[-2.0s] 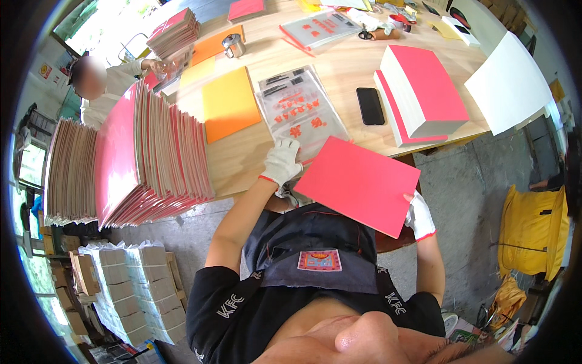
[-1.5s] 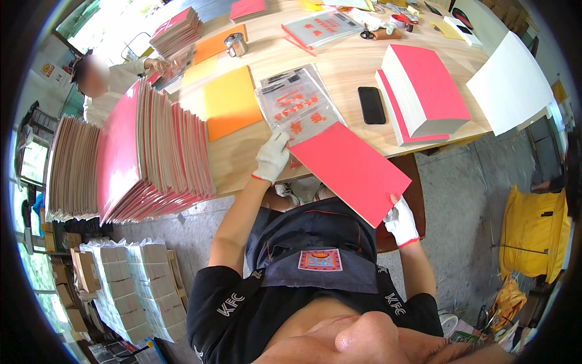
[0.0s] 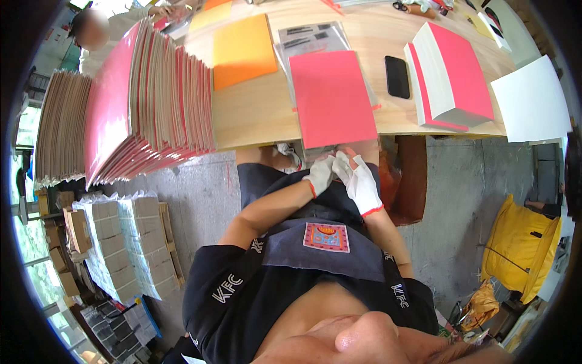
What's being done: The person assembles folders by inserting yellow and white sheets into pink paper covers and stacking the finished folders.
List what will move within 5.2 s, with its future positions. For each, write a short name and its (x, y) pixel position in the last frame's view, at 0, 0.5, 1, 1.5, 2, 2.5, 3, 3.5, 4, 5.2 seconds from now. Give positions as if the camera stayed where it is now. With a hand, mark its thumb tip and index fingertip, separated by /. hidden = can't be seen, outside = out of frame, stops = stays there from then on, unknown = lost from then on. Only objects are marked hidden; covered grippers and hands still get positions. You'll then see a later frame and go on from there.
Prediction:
pink paper set: (333, 98) (332, 101) (332, 106) (326, 109) (313, 96) (105, 102) (112, 99) stops
pink paper set: (462, 70) (462, 70) (462, 70) (462, 70) (462, 70) (462, 70) (462, 70) (462, 69) (476, 58) (462, 64)
orange-yellow sheet: (244, 51) (244, 51) (244, 51) (244, 51) (244, 51) (244, 51) (244, 51) (247, 45) outside (455, 87)
clear printed plastic sleeve: (332, 96) (332, 104) (332, 109) (327, 109) (312, 97) (97, 109) hidden hidden hidden hidden
left hand: (334, 161)/(340, 159) (302, 156)/(305, 158) (294, 161)/(294, 158) (295, 156)/(292, 151) (281, 149)/(279, 135) (79, 179)/(75, 166) (256, 120)/(250, 101) (253, 79)/(251, 69) (353, 12)/outside (347, 178)/(357, 169)
right hand: (358, 160)/(347, 152) (311, 162)/(312, 157) (425, 184)/(426, 184) (365, 154)/(370, 151) (359, 144)/(352, 142) (138, 108)/(149, 119) (319, 134)/(314, 136) (451, 102)/(465, 99) (488, 101)/(489, 98) (455, 102)/(458, 97)

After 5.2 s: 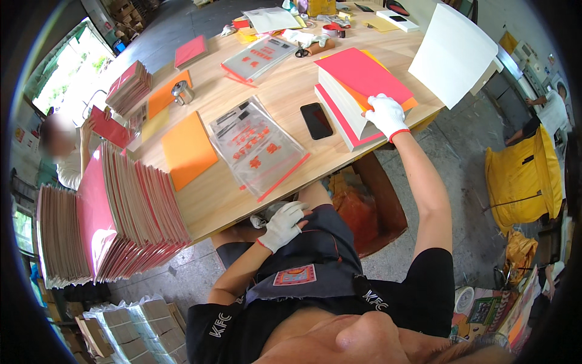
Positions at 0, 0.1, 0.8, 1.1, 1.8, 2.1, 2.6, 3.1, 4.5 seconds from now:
pink paper set: (362, 75) (362, 75) (359, 76) (360, 76) (359, 75) (358, 75) (357, 75) (364, 89) (278, 156)
left hand: (306, 224)/(310, 213) (298, 227)/(303, 215) (268, 191)/(262, 176) (268, 190)/(261, 174) (268, 191)/(261, 174) (268, 191)/(261, 175) (268, 191)/(261, 175) (268, 192)/(260, 176) (249, 166)/(245, 163)
right hand: (370, 111)/(372, 104) (370, 111)/(374, 107) (371, 108)/(373, 107) (370, 110)/(373, 109) (374, 107)/(377, 107) (373, 107)/(376, 107) (373, 107)/(377, 107) (389, 125)/(382, 109) (324, 155)/(327, 148)

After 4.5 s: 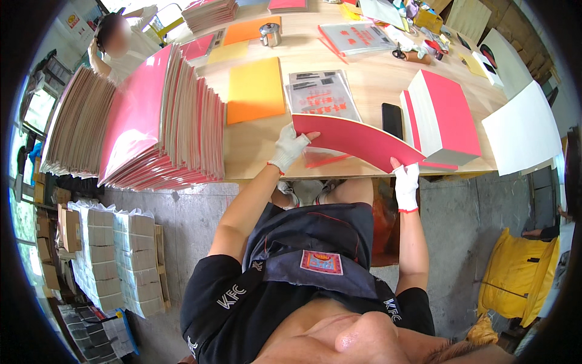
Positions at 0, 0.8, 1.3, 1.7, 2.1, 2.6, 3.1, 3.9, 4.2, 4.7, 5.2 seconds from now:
pink paper set: (356, 139) (371, 193) (369, 178) (365, 178) (347, 190) (336, 179) (327, 141) (327, 146) (325, 145) (325, 147) (169, 96)
clear printed plastic sleeve: (321, 105) (328, 116) (328, 112) (328, 111) (326, 119) (326, 129) (323, 139) (325, 145) (328, 145) (323, 147) (103, 142)
left hand: (317, 134)/(313, 129) (309, 153)/(313, 145) (308, 138)/(319, 132) (329, 157)/(321, 141) (347, 185)/(350, 178) (333, 195)/(341, 193) (305, 193)/(309, 194) (291, 194)/(292, 186) (298, 197)/(303, 190) (292, 183)/(291, 174) (125, 177)/(120, 162)
right hand: (391, 158)/(396, 153) (412, 211)/(410, 200) (405, 208)/(403, 198) (397, 216)/(396, 207) (373, 225)/(369, 219) (354, 221)/(351, 213) (332, 200)/(327, 194) (405, 227)/(407, 222) (365, 192)/(364, 180) (364, 182)/(360, 182) (256, 118)/(259, 132)

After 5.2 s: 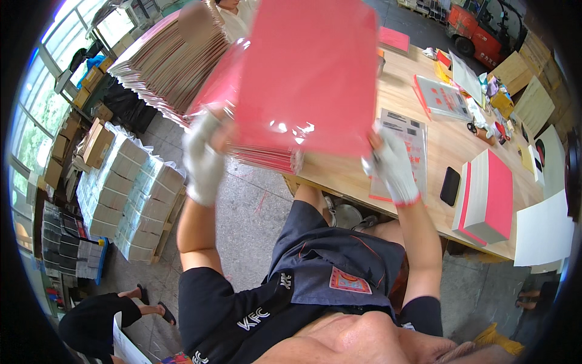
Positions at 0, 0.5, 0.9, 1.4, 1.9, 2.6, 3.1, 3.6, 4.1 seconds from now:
pink paper set: (307, 77) (258, 68) stops
pink paper set: (499, 193) (499, 193) (499, 193) (499, 193) (500, 187) (525, 195) (508, 193) (501, 185) (501, 185)
orange-yellow sheet: (346, 109) (346, 109) (346, 109) (348, 105) (349, 101) (492, 114) (490, 200) (489, 208) (488, 194)
left hand: (234, 124)/(234, 107) (215, 154)/(194, 136) (356, 143)/(358, 131) (352, 136)/(353, 126) (347, 129)/(347, 124) (480, 147)/(488, 145) (487, 249)/(491, 249) (410, 251)/(418, 247) (378, 243)/(389, 239)
right hand: (374, 135)/(369, 148) (328, 148)/(322, 155) (391, 217)/(385, 222) (492, 210)/(495, 213) (491, 214)/(495, 219) (518, 231)/(519, 226) (496, 212)/(499, 208) (492, 215)/(493, 210) (485, 214)/(491, 212)

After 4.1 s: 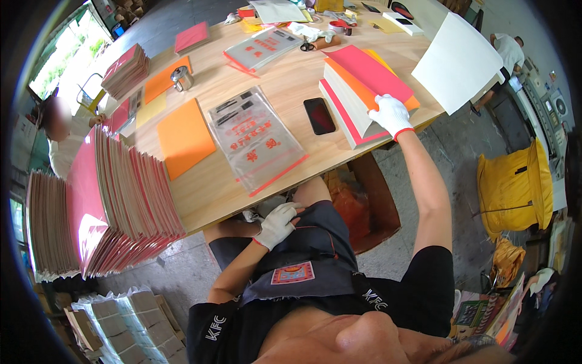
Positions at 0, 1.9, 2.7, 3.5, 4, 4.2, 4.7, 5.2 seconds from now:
pink paper set: (368, 73) (374, 73) (374, 96) (271, 150) (272, 158) (282, 159) (324, 195) (309, 186)
orange-yellow sheet: (362, 92) hidden (426, 113) hidden hidden hidden hidden hidden
left hand: (298, 220)/(303, 210) (286, 229)/(289, 220) (286, 199)/(290, 189) (231, 160)/(226, 149) (236, 168)/(233, 163) (245, 164)/(239, 156) (260, 174)/(258, 163) (245, 170)/(248, 164)
right hand: (373, 111)/(379, 102) (385, 104)/(377, 87) (408, 127)/(407, 119) (312, 145)/(318, 128) (314, 157)/(317, 153) (332, 172)/(335, 169) (378, 198)/(367, 189) (358, 198)/(353, 189)

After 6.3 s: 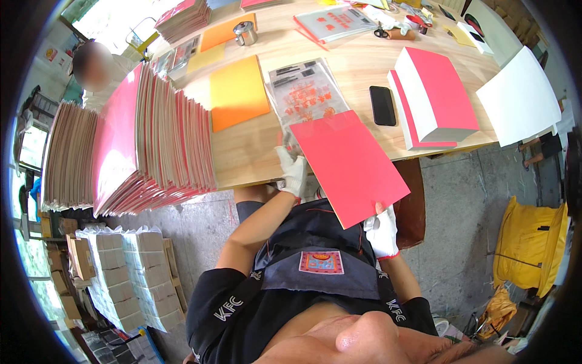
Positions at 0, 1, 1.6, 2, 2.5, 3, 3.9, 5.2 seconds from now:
pink paper set: (350, 167) (321, 131) (321, 133) (321, 134) (317, 141) (279, 113) (117, 146) hidden
orange-yellow sheet: (239, 93) (239, 93) (239, 93) (239, 93) (239, 93) (239, 93) (239, 93) (387, 25)
clear printed plastic sleeve: (309, 102) (317, 132) (318, 135) (319, 137) (317, 142) (273, 116) (117, 146) hidden
left hand: (309, 145)/(297, 132) (314, 189)/(319, 187) (296, 187)/(299, 188) (298, 189)/(301, 181) (286, 182)/(284, 180) (256, 195)/(248, 179) (241, 172)/(238, 163) (387, 64)/(395, 54)
right hand: (381, 201)/(378, 192) (334, 187)/(327, 183) (370, 165)/(370, 165) (392, 189)/(395, 185) (362, 170)/(361, 169) (335, 159)/(332, 166) (276, 187)/(278, 190) (459, 105)/(460, 101)

